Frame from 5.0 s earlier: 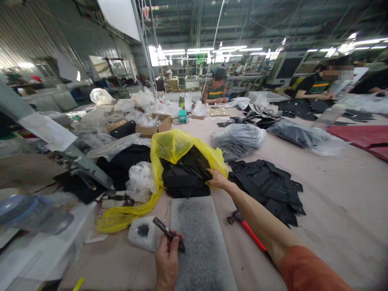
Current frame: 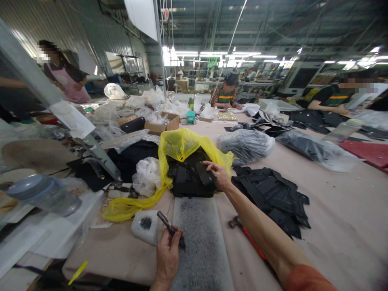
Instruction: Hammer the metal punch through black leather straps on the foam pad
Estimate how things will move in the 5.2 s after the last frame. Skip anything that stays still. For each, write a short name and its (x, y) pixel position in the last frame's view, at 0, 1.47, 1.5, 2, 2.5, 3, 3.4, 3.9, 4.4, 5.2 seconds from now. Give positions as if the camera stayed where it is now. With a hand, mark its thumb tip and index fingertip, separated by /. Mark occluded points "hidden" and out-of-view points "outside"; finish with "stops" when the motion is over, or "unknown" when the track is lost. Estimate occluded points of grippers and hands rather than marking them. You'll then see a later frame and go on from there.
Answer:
metal punch: (171, 230) (170, 230) (170, 230) (170, 236) (176, 242) (182, 249) (174, 228) (196, 214) (172, 218) (195, 212)
black leather strap: hidden (186, 175) (187, 175) (199, 197) (204, 214) (210, 233) (210, 243) (215, 257) (214, 254) (212, 252)
right hand: (208, 171)/(208, 172) (188, 178)/(188, 183) (189, 176)/(188, 182) (195, 186)/(197, 187) unknown

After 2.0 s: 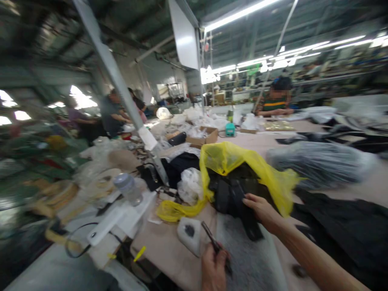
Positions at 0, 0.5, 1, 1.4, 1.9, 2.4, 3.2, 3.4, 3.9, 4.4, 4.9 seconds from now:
metal punch: (215, 247) (222, 255) (230, 265) (219, 240) (243, 232) (216, 229) (242, 229) (247, 233) (249, 234) (251, 236) (240, 223)
black leather strap: (247, 213) (254, 235) (261, 258) (261, 271) outside (263, 288) stops

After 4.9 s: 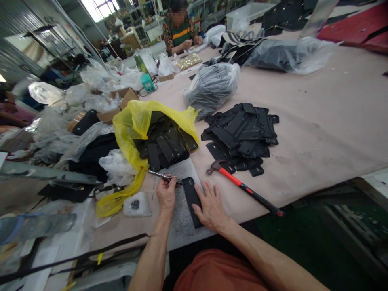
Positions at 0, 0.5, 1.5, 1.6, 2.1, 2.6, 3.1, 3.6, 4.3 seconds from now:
metal punch: (165, 177) (165, 182) (173, 180) (174, 179) (176, 181) (183, 180) (184, 179) stops
red-handled claw hammer: (241, 185) (241, 185) (241, 185) (241, 185) (241, 185) (241, 185) (239, 183) (238, 200) (232, 153)
left hand: (174, 178)/(171, 175) (179, 179)/(172, 176) (181, 182)/(181, 179) (182, 181)/(183, 179) (184, 182)/(184, 180) (187, 182)/(189, 179) (188, 182)/(189, 178) (188, 183)/(189, 180) (187, 183)/(188, 183)

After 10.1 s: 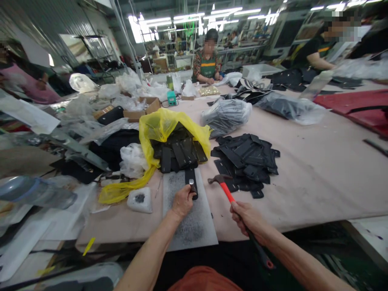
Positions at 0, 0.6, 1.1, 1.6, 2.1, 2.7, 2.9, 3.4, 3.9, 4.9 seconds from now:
metal punch: (192, 188) (194, 185) (193, 188) (189, 185) (175, 181) (166, 185) (167, 185) (171, 185) stops
red-handled claw hammer: (235, 207) (274, 161) (236, 192) (226, 196) (226, 200) stops
black leather strap: (190, 181) (190, 181) (190, 181) (190, 181) (191, 183) (190, 179) (196, 180) (249, 147) hidden hidden
left hand: (192, 192)/(195, 190) (193, 193)/(195, 191) (193, 192)/(195, 192) (192, 190)/(195, 188) (184, 184)/(185, 183) (174, 186)/(174, 187) (175, 187)/(175, 188) (177, 187)/(177, 187) stops
right hand: (232, 200)/(234, 207) (246, 182)/(247, 187) (237, 194)/(244, 201) (219, 194)/(215, 185) (201, 197)/(197, 186) (189, 186)/(196, 173) (201, 189)/(204, 182) (240, 152)/(244, 148) (179, 163)/(186, 159) unknown

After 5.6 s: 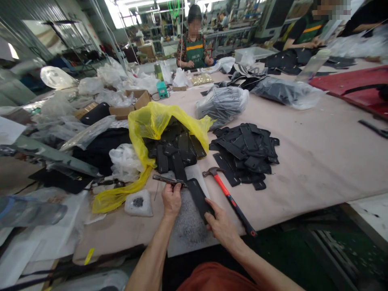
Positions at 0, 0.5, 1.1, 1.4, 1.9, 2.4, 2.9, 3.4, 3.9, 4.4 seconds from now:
metal punch: (169, 180) (184, 183) (187, 182) (186, 181) (192, 181) (194, 182) (196, 179) (195, 179) (195, 181) (193, 181)
red-handled claw hammer: (229, 197) (229, 197) (229, 197) (229, 197) (229, 197) (227, 196) (295, 145) (248, 180) (241, 185) (233, 186)
black leather strap: (200, 201) (200, 206) stops
left hand: (179, 183)/(179, 182) (190, 186)/(193, 185) (193, 184)/(195, 183) stops
right hand: (207, 212)/(204, 198) (206, 218)/(207, 203) (201, 206)/(201, 189) (202, 205)/(202, 188) (201, 205)/(202, 188) (231, 202)/(231, 200) (277, 162)/(267, 167) (247, 182)/(252, 191) (237, 188)/(244, 195) (211, 206)/(209, 188)

